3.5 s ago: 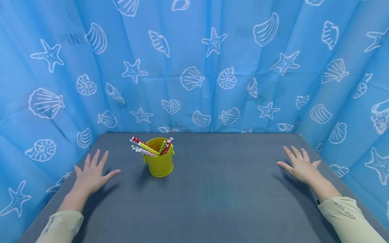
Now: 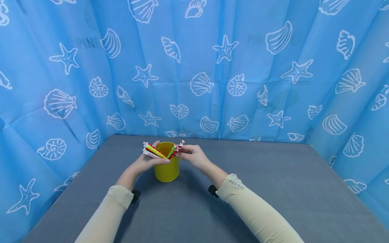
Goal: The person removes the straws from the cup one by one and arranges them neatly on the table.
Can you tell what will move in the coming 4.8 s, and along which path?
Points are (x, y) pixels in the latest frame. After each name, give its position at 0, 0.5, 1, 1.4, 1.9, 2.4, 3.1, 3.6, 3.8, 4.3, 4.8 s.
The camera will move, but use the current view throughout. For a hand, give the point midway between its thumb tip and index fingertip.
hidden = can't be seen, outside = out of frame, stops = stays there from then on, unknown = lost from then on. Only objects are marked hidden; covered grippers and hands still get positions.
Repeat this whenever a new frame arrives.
red straw with white dots: (176, 151) (175, 152) (178, 147) (182, 142) (196, 133) (208, 141) (208, 148) (208, 151) (207, 151) (207, 154) (206, 156)
right hand: (179, 152) (178, 152) (181, 146) (186, 138) (204, 122) (210, 126) (211, 137) (210, 140) (209, 141) (209, 144) (209, 148)

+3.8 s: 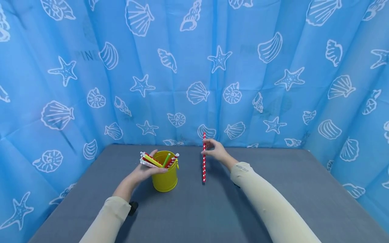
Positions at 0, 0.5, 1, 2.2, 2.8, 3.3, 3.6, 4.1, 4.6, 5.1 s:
right hand: (206, 147) (207, 151) (207, 154) (206, 160) (206, 160) (210, 161) (207, 152) (194, 152) (181, 156) (175, 159)

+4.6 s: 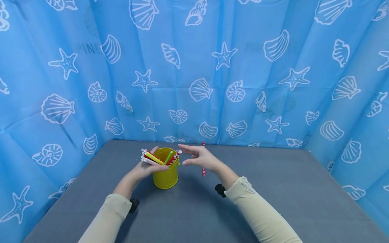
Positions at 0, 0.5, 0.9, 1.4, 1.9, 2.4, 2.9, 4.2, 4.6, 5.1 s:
red and white striped straw: (174, 158) (174, 159) (174, 158) (181, 151) (192, 140) (210, 135) (218, 146) (215, 159) stops
right hand: (183, 154) (177, 157) (177, 155) (186, 147) (201, 131) (218, 119) (219, 131) (215, 149) (215, 153) (218, 157)

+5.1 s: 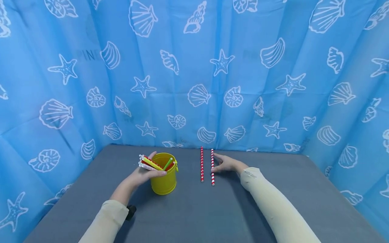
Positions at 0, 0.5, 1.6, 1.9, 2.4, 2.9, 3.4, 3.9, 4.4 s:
right hand: (216, 162) (215, 165) (214, 163) (216, 163) (215, 157) (206, 154) (183, 163) (162, 164) (153, 160)

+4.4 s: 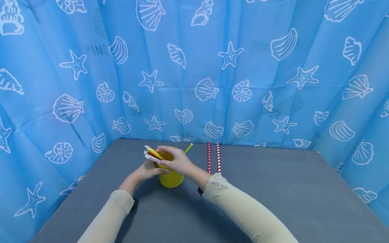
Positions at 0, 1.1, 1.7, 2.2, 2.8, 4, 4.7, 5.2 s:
thick yellow straw: (157, 155) (162, 158) (170, 155) (178, 149) (196, 141) (226, 151) (232, 153) (230, 159)
left hand: (174, 162) (173, 159) (172, 158) stops
right hand: (161, 155) (163, 160) (170, 151) (179, 142) (200, 127) (227, 137) (233, 141) (231, 146)

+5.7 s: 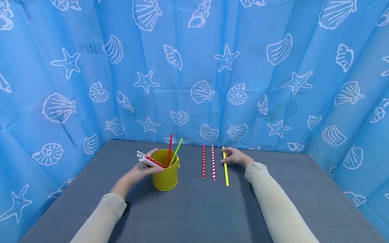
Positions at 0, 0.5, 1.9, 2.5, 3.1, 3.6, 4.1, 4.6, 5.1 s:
right hand: (225, 156) (227, 157) (227, 165) (227, 164) (229, 162) (226, 151) (203, 151) (178, 157) (159, 161)

